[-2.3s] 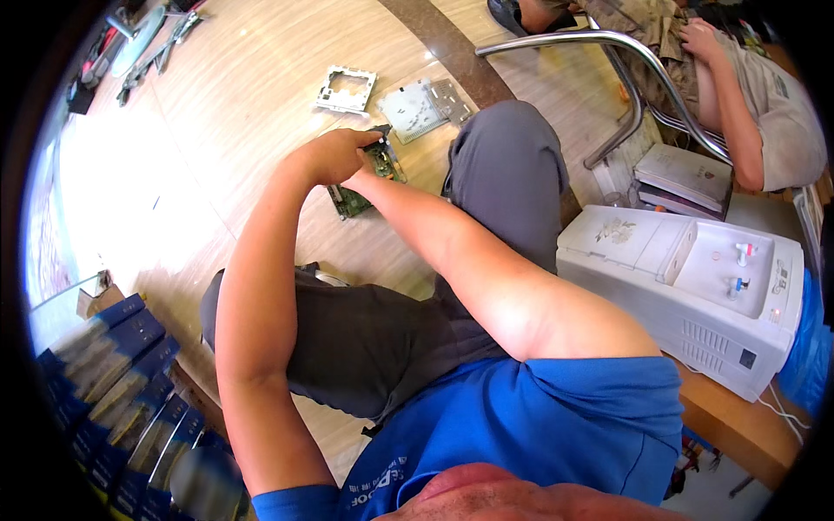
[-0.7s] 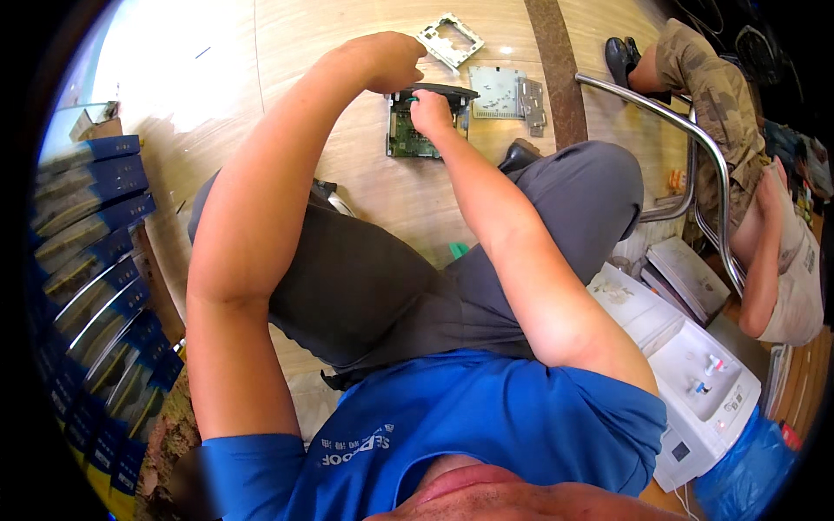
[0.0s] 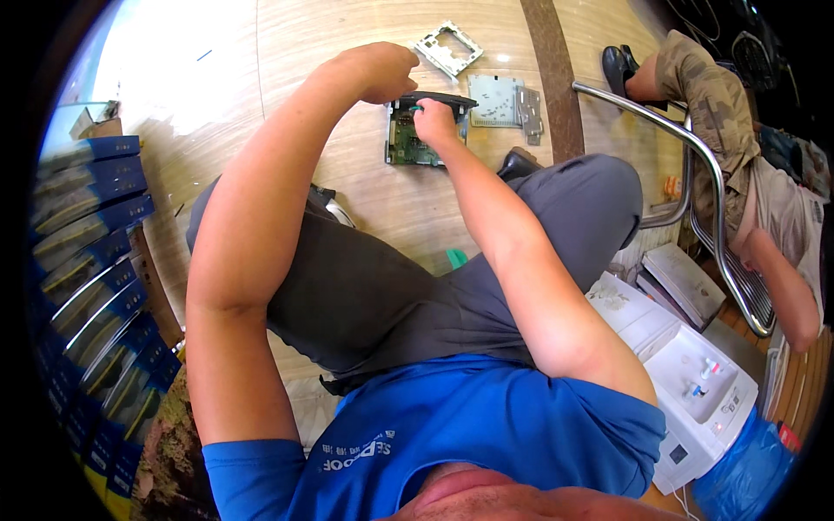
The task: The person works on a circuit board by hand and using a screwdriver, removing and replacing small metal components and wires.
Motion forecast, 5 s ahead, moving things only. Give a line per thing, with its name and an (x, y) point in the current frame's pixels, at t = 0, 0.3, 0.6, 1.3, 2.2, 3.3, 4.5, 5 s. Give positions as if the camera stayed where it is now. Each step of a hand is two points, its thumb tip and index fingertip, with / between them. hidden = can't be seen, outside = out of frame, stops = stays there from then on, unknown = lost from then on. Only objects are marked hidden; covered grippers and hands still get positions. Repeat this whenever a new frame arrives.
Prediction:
green-handled screwdriver: (416, 108) (423, 105) (450, 100) (473, 69) (495, 70) (420, 115) (407, 110) (435, 105)
left hand: (408, 84)/(408, 65) (397, 89)/(398, 65) (385, 112)/(391, 87) (418, 112)/(424, 81) (382, 48)/(375, 37) (386, 92)/(383, 67) (386, 97)/(387, 69) (385, 90)/(382, 65)
right hand: (416, 109)/(418, 103) (427, 107)/(427, 102) (460, 90)/(460, 92) (489, 60)/(483, 62) (507, 65)/(504, 59) (421, 118)/(422, 111) (411, 116)/(410, 113) (433, 109)/(434, 102)

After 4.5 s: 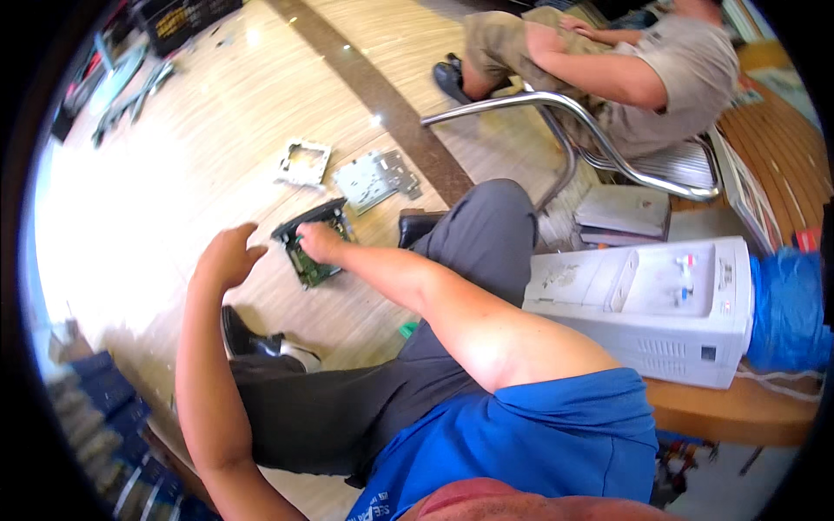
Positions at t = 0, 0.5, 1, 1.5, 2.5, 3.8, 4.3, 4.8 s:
green-handled screwdriver: (297, 236) (312, 222) (313, 208) (314, 214) (324, 200) (401, 190) (387, 215) (370, 248)
left hand: (265, 247)/(256, 221) (261, 242)/(250, 220) (280, 258)/(273, 222) (286, 241)/(284, 249) (281, 238)/(285, 237) (329, 234)/(332, 231) (344, 244)/(349, 231) (341, 245)/(347, 228)
right hand: (303, 239)/(301, 237) (312, 227)/(310, 219) (314, 215)/(311, 206) (317, 220)/(313, 212) (322, 204)/(318, 198) (402, 171)/(405, 179) (383, 194)/(378, 202) (355, 230)/(348, 235)

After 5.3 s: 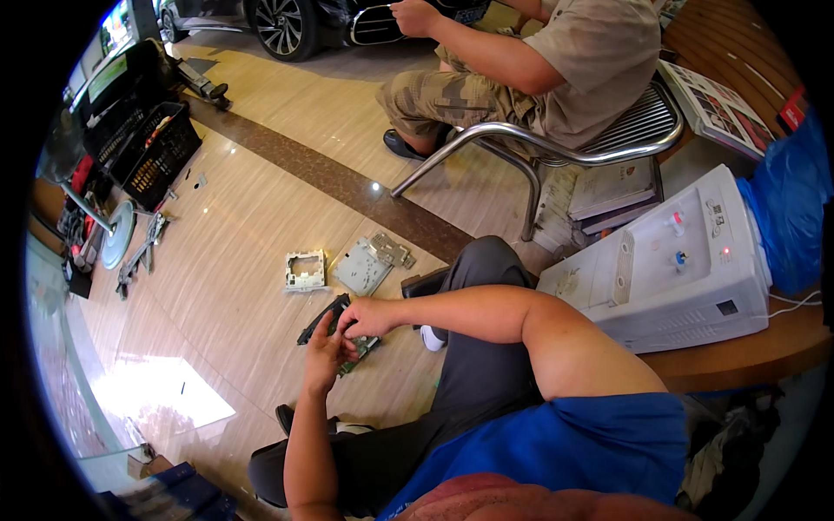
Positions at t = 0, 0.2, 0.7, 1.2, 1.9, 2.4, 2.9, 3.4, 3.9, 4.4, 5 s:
left hand: (340, 332)/(332, 314) (335, 333)/(328, 314) (333, 332)/(336, 312) (339, 340)/(337, 329) (365, 370)/(358, 354) (372, 374)/(363, 358) (360, 376)/(354, 365) (369, 382)/(356, 363) (380, 377)/(367, 362) (395, 364)/(383, 348) (389, 373)/(377, 356)
right hand: (351, 336)/(344, 338) (346, 339)/(340, 340) (341, 339)/(339, 338) (348, 335)/(347, 330) (396, 308)/(398, 306) (389, 292)/(393, 292) (372, 272)/(375, 272) (377, 281)/(378, 282) (358, 278)/(360, 278) (385, 344)/(391, 338) (380, 326)/(380, 325)

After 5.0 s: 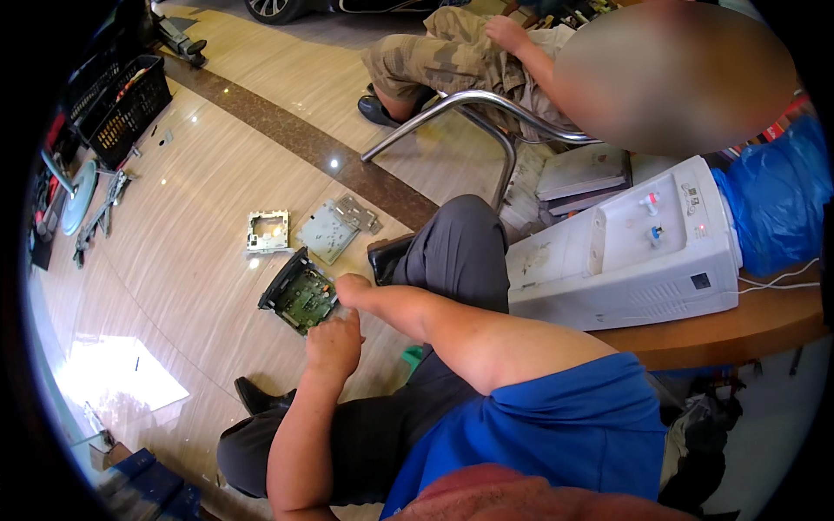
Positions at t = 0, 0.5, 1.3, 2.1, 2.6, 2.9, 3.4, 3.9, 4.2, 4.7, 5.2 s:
left hand: (362, 340)/(349, 321) (361, 341)/(347, 327) (339, 343)/(325, 320) (249, 320)/(225, 289) (250, 299)/(225, 271) (261, 289)/(235, 260) (261, 284)/(237, 261) (257, 290)/(232, 264) (256, 291)/(229, 268) (251, 292)/(226, 268) (250, 297)/(224, 272)
right hand: (346, 294)/(345, 293) (328, 292)/(325, 288) (325, 304)/(327, 298) (334, 306)/(335, 305) (320, 327)/(321, 326) (317, 329)/(319, 329) (318, 327)/(317, 330) (317, 326)/(315, 328) (315, 325)/(316, 327) (316, 330)/(317, 331) (313, 335)/(315, 336)

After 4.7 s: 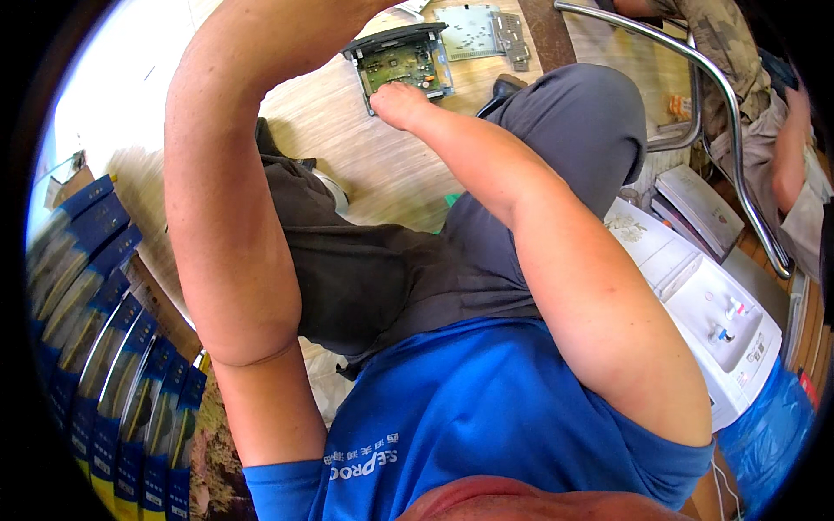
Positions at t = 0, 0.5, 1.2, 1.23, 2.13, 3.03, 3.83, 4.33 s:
left hand: outside outside outside outside outside outside (341, 4)/outside (365, 2)/outside
right hand: (386, 106)/(385, 108) (379, 109)/(379, 111) (378, 98)/(382, 98) (380, 97)/(383, 97) (367, 102)/(369, 94) (375, 105)/(383, 100) (427, 68)/(428, 68) (411, 61)/(409, 62)

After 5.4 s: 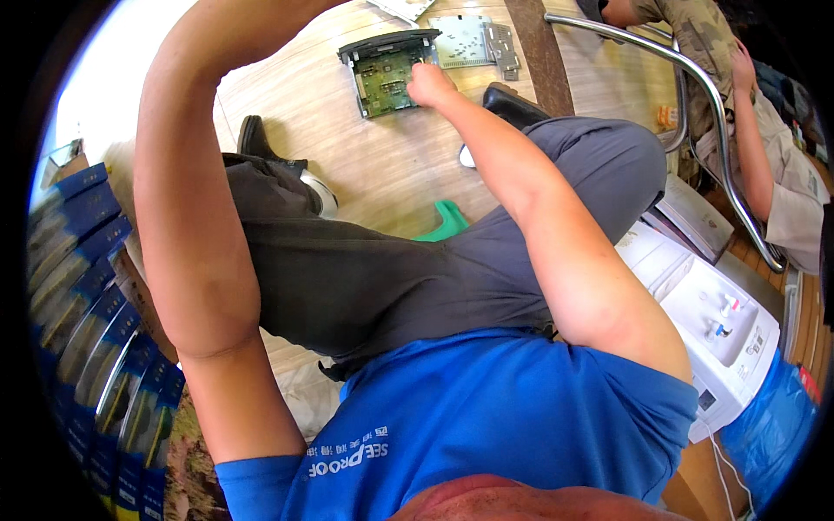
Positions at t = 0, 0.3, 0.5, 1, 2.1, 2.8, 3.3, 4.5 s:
left hand: outside outside outside outside (360, 19)/outside (355, 24)/outside (356, 24)/outside (358, 5)/outside
right hand: (414, 86)/(416, 83) (413, 91)/(413, 86) (422, 107)/(421, 106) (411, 121)/(412, 117) (407, 105)/(408, 108) (401, 110)/(400, 111) (401, 109)/(400, 111) (398, 102)/(402, 100)

